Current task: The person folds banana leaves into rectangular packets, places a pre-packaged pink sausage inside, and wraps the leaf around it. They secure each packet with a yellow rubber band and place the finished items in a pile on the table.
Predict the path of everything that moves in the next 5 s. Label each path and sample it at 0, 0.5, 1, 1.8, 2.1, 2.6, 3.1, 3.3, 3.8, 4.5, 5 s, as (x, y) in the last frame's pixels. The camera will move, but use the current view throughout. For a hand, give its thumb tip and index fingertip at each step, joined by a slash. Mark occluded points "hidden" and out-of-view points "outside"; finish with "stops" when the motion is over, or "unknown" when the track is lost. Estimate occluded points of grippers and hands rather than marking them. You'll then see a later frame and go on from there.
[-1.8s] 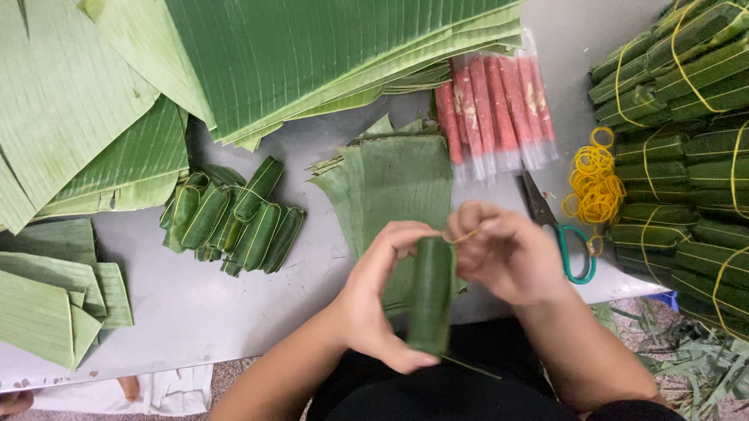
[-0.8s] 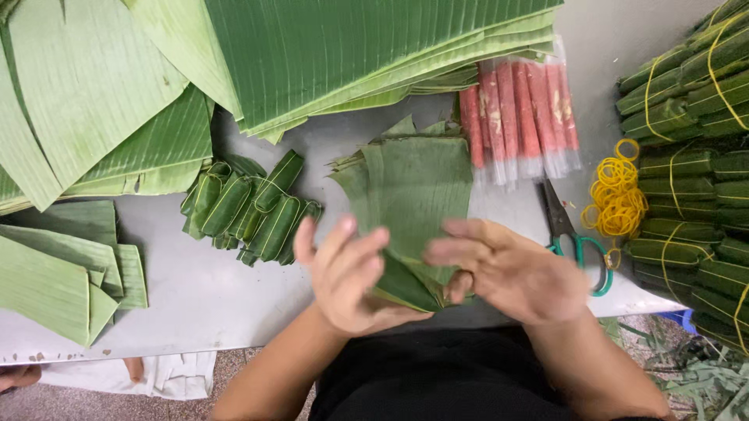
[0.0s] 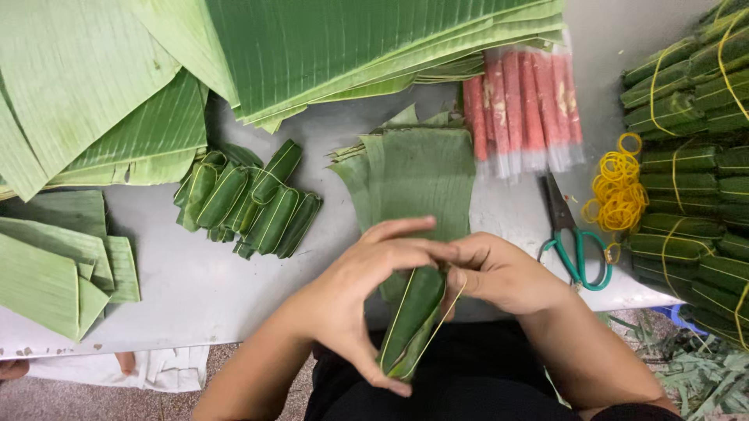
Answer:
small banana leaf packet: (412, 322) (247, 209) (228, 201) hidden hidden hidden hidden hidden hidden hidden hidden
bunch of banana leaf packets: (248, 203) (248, 203) (249, 201) (305, 205) (310, 212) (417, 226) (405, 129) (404, 136) (437, 241) (432, 239) (441, 220)
yellow rubber band: (439, 318) (247, 218) hidden hidden hidden hidden hidden hidden hidden hidden hidden
left hand: (408, 382)/(433, 262) (258, 255)/(243, 174) (248, 218)/(181, 158) (314, 213)/(241, 161) (338, 244)/(279, 171) (424, 270)/(384, 175) (411, 132)/(382, 63) (405, 143)/(370, 76) (426, 320)/(401, 182) (438, 303)/(396, 190) (445, 288)/(392, 171)
right hand: (453, 279)/(415, 267) (345, 252)/(327, 230) (297, 155)/(272, 143) (320, 204)/(345, 158) (308, 222)/(348, 141) (429, 288)/(464, 162) (422, 113)/(398, 106) (414, 124)/(391, 111) (438, 305)/(479, 174) (441, 297)/(451, 180) (445, 291)/(468, 161)

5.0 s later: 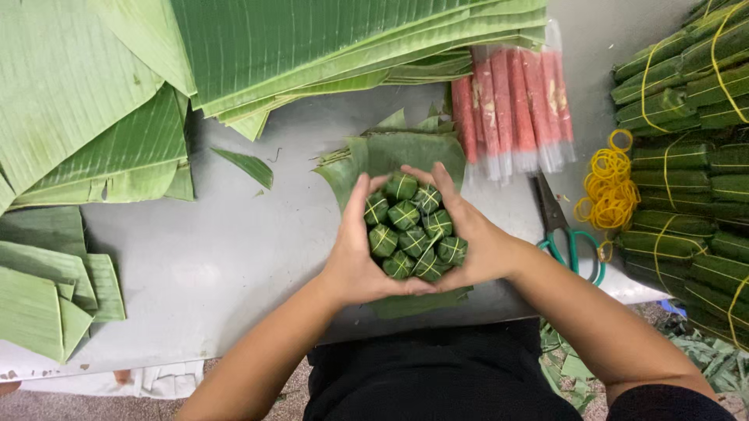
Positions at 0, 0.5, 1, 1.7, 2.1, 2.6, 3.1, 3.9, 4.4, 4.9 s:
bunch of banana leaf packets: (412, 229) (416, 232) (382, 297) (269, 382) (268, 376) (270, 375) (260, 363) (264, 380) (292, 331) (406, 201)
yellow rubber band: (620, 140) (620, 140) (620, 140) (620, 140) (491, 188) (313, 253) (309, 309) (304, 380) hidden hidden
left hand: (425, 293)/(365, 178) (429, 292)/(381, 183) (388, 324)/(352, 238) (345, 363)/(267, 337) (359, 376)/(275, 358) (314, 380)/(205, 388) (306, 384)/(200, 374) (317, 379)/(225, 392) (345, 363)/(216, 346) (407, 251)/(354, 193)
right hand: (426, 295)/(439, 166) (430, 298)/(444, 163) (412, 330)/(371, 225) (346, 309)/(332, 290) (609, 140)/(625, 150) (333, 263)/(336, 246) outside (283, 337)/(279, 341) (380, 310)/(331, 271) (464, 191)/(448, 157)

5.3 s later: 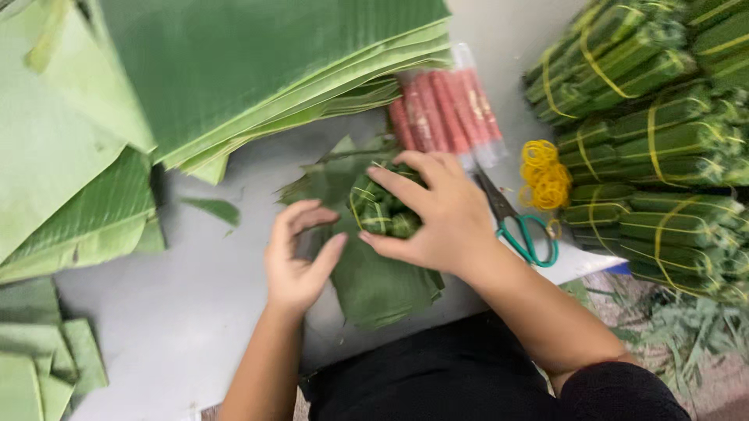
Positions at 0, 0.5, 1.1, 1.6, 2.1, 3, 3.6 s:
bunch of banana leaf packets: (392, 201) outside hidden hidden hidden hidden hidden
large dark green banana leaf: (258, 58) (258, 58) (258, 58) (283, 60) (358, 110) (308, 146) (152, 221)
left hand: (342, 237)/(319, 206) (346, 227)/(340, 215) (253, 180)/(233, 163) (241, 133)/(205, 113) (330, 246)/(286, 213) (240, 227)/(266, 203) (173, 226)/(199, 200)
right hand: (376, 235)/(384, 170) (674, 220)/(722, 185) (539, 243)/(541, 214) (370, 279)/(362, 268) (383, 167)/(365, 157) (352, 266)/(347, 266) (445, 209)/(446, 245)

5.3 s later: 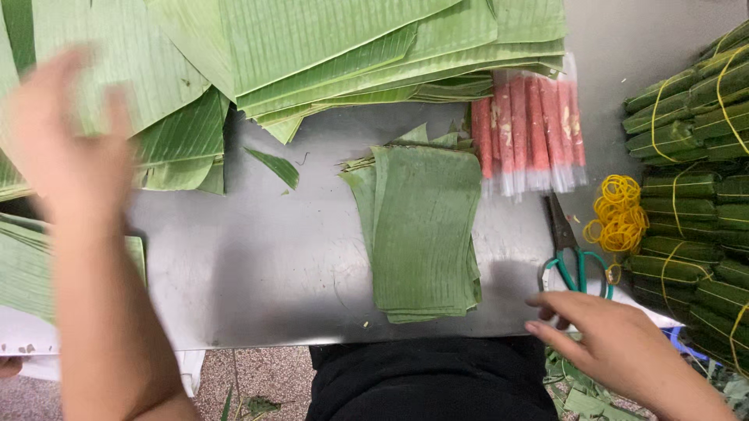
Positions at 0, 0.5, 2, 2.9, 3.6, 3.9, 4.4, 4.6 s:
pale banana leaf with ragged edge: (328, 33) (357, 40) (413, 180) (428, 198) (466, 270) (439, 272) (429, 209) (431, 221)
left hand: (134, 118)/(85, 75) (317, 109)/(327, 84) (384, 218)/(396, 202) (410, 218)/(417, 214) (434, 282)/(450, 272) (383, 219)/(429, 232) (409, 257)/(440, 233) (419, 287)/(443, 244)
right hand: (536, 332)/(535, 302) (466, 275)/(459, 263) (492, 237)/(468, 216) (477, 258)/(461, 230) (479, 252)/(470, 219) (433, 330)/(414, 284) (513, 135)/(528, 133) (516, 125)/(536, 123)

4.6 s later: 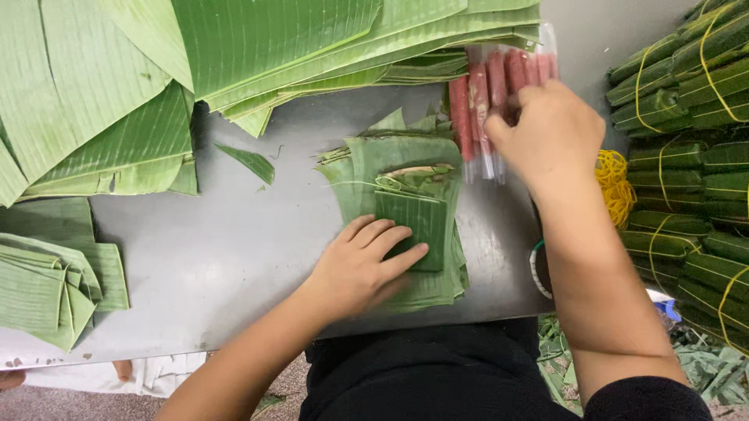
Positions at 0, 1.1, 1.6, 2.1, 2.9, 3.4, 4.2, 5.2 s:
pale banana leaf with ragged edge: (412, 220) (404, 212) (405, 211) (406, 198) (400, 235) (406, 218) (400, 207) (412, 258)
rectangular cut banana leaf sheet: (412, 281) (412, 281) (412, 281) (404, 181) (400, 243) (403, 223) (400, 207) (411, 258)
pink sausage in plastic: (516, 88) (406, 239) (405, 233) hidden hidden hidden hidden (388, 245)
left hand: (404, 289)/(424, 244) (370, 242)/(354, 253) (399, 262)/(396, 238) (400, 226)/(395, 203) (383, 295)/(392, 269) (386, 237)/(389, 222) (391, 225)/(389, 201) (419, 286)/(417, 242)
right hand: (493, 113)/(514, 108) (442, 234)/(449, 243) (427, 262)/(422, 231) (423, 229)/(419, 203) (424, 278)/(413, 237) (423, 258)/(411, 228) (410, 222)/(406, 188) (429, 239)/(395, 206)

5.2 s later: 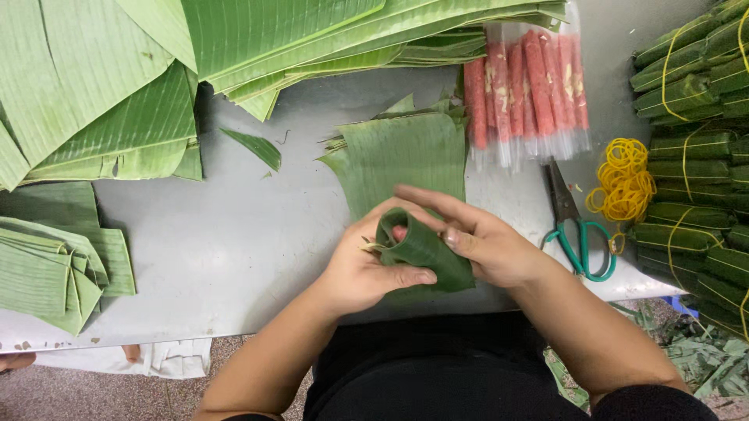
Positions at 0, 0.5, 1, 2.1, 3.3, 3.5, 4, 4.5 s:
pale banana leaf with ragged edge: (424, 248) (412, 239) (420, 239) (446, 274) (458, 274) (430, 274) (396, 221) (324, 194)
rectangular cut banana leaf sheet: (424, 248) (412, 239) (420, 239) (446, 274) (458, 274) (430, 274) (395, 221) (324, 194)
yellow rubber band: hidden hidden hidden hidden (511, 242) (471, 232) (401, 259) (380, 246)
left hand: (430, 277)/(430, 232) (425, 256)/(416, 194) (429, 288)/(422, 208) (432, 309)/(450, 230) (456, 326)/(449, 220) (414, 321)/(446, 215) (406, 272)/(379, 174) (331, 226)/(365, 167)
right hand: (442, 229)/(406, 194) (424, 291)/(407, 246) (428, 296)/(415, 223) (456, 241)/(438, 232) (530, 243)/(521, 234) (470, 246)/(457, 236) (430, 297)/(435, 294) (441, 325)/(443, 307)

